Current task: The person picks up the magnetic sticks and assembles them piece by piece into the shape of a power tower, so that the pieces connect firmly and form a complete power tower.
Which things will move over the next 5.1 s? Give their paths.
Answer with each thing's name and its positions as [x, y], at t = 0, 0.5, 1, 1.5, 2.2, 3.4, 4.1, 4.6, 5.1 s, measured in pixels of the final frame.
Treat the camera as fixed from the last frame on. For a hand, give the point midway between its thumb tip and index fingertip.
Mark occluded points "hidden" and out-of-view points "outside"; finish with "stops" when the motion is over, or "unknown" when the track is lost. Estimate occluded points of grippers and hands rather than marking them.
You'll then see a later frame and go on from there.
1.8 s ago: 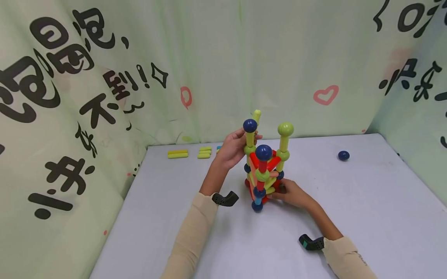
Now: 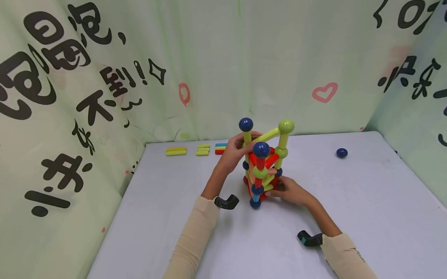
long light green stick: [266, 136] [266, 136] [266, 136] [266, 136] [266, 135] [266, 135] [259, 138] [249, 145] [253, 153]
long light green stick: [176, 153] [176, 153] [176, 153] [185, 152] [244, 151] [254, 149] [262, 157] [270, 160] hidden
left hand: [262, 138] [216, 148] [185, 154] [195, 151] [244, 145] [257, 143] [199, 154] [185, 153] [184, 154]

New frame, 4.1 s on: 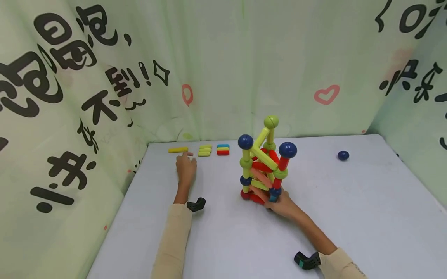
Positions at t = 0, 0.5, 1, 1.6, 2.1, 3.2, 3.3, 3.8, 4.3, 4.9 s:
long light green stick: [261, 139] [251, 146] [254, 153] [254, 152] [254, 152] [254, 152] [254, 152] [254, 152] [254, 152] [259, 149]
long yellow stick: [178, 150] [178, 150] [180, 154] [219, 134] [249, 130] [258, 134] [259, 134] [261, 135] [261, 134] [272, 136]
left hand: [201, 155] [187, 153] [186, 155] [224, 136] [252, 134] [259, 139] [259, 139] [260, 140] [238, 152] [211, 155]
right hand: [269, 191] [271, 191] [272, 180] [274, 178] [274, 177] [279, 163] [283, 154] [279, 138] [277, 152] [283, 158]

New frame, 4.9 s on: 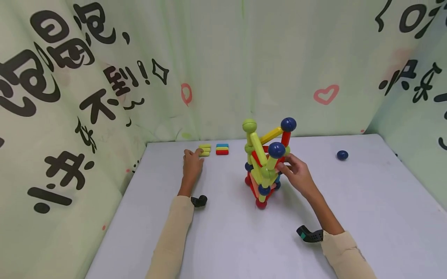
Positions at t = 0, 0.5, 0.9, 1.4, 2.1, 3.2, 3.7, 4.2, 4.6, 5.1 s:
magnetic stick tower: [265, 164] [266, 164] [266, 164] [266, 164] [266, 164] [276, 165] stops
long light green stick: [258, 149] [259, 148] [259, 149] [259, 149] [259, 149] [266, 138] [265, 137] [266, 137] hidden hidden
long yellow stick: [271, 136] [272, 136] [272, 135] [272, 135] [272, 135] [283, 142] [280, 145] stops
short light green stick: [204, 154] [218, 138] [244, 108] [251, 107] [271, 125] [284, 129] stops
short light green stick: [206, 150] [206, 150] [206, 150] [206, 150] [206, 150] [206, 154] [224, 133] [255, 132] [261, 130] [265, 133]
left hand: [210, 155] [225, 139] [249, 113] [257, 110] [273, 123] [213, 153] [231, 135] [259, 131] [262, 132] [264, 133]
right hand: [282, 158] [283, 157] [291, 149] [296, 127] [297, 126] [289, 159] [293, 158] [301, 149] [297, 150] [291, 151]

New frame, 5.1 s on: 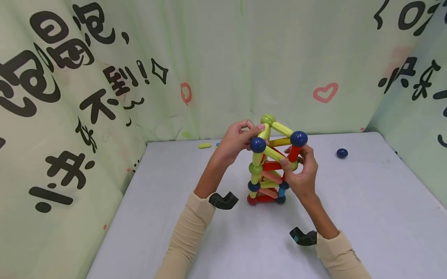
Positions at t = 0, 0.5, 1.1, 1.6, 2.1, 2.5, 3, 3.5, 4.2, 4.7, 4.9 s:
magnetic stick tower: [272, 163] [272, 163] [272, 163] [266, 159] stops
long light green stick: [275, 155] [275, 155] [275, 155] [268, 152] [265, 149] stops
long yellow stick: [279, 143] [279, 143] [279, 143] [273, 141] [270, 138] [270, 138] hidden hidden hidden hidden hidden
short light green stick: [282, 129] [282, 129] [282, 129] [278, 127] [274, 125] stops
short light green stick: [264, 132] [264, 132] [264, 132] [258, 128] [256, 125] stops
short light green stick: [205, 146] [205, 146] [205, 146] [204, 143] [243, 121] [250, 121] [267, 135] stops
short red stick: [221, 151] [221, 151] [221, 151] [221, 151] [221, 151] [221, 151] [221, 151] [221, 151] [221, 151] [220, 150] [223, 135]
left hand: [264, 132] [232, 139] [214, 149] [213, 142] [249, 121] [257, 123] [271, 136] [259, 127] [227, 151] [225, 150] [231, 136]
right hand: [291, 149] [285, 159] [273, 188] [269, 187] [266, 184] [277, 169] [295, 137] [290, 139] [274, 154] stops

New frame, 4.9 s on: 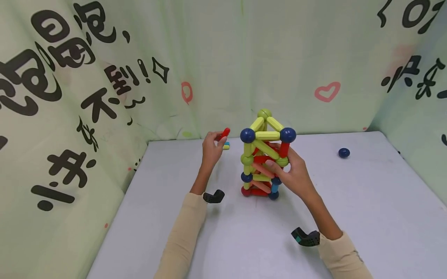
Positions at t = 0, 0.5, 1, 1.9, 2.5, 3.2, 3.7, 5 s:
short red stick: [223, 134] [258, 97] [265, 99] stops
short light green stick: [226, 147] [226, 147] [226, 147] [226, 147] [227, 150] [239, 112] [247, 119] [247, 118]
left hand: [232, 136] [264, 103] [271, 103] [230, 143] [233, 148] [247, 115] [251, 117] [230, 150]

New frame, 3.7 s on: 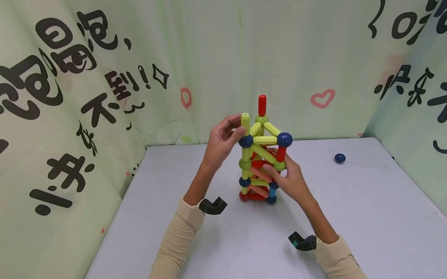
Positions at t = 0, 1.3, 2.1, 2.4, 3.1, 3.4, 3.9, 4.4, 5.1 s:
short light blue stick: hidden [223, 156] [255, 130] [286, 122] stops
dark blue magnetic ball: [339, 158] [339, 158] [339, 158] [339, 158] [339, 158] [339, 159] [339, 160] [308, 121] [263, 89]
left hand: [249, 122] [228, 155] [262, 130] [293, 124] [285, 128] [248, 133] [250, 134] stops
right hand: [271, 158] [272, 159] [272, 159] [274, 160] [289, 156] [332, 145] [338, 159] [310, 119] [270, 87]

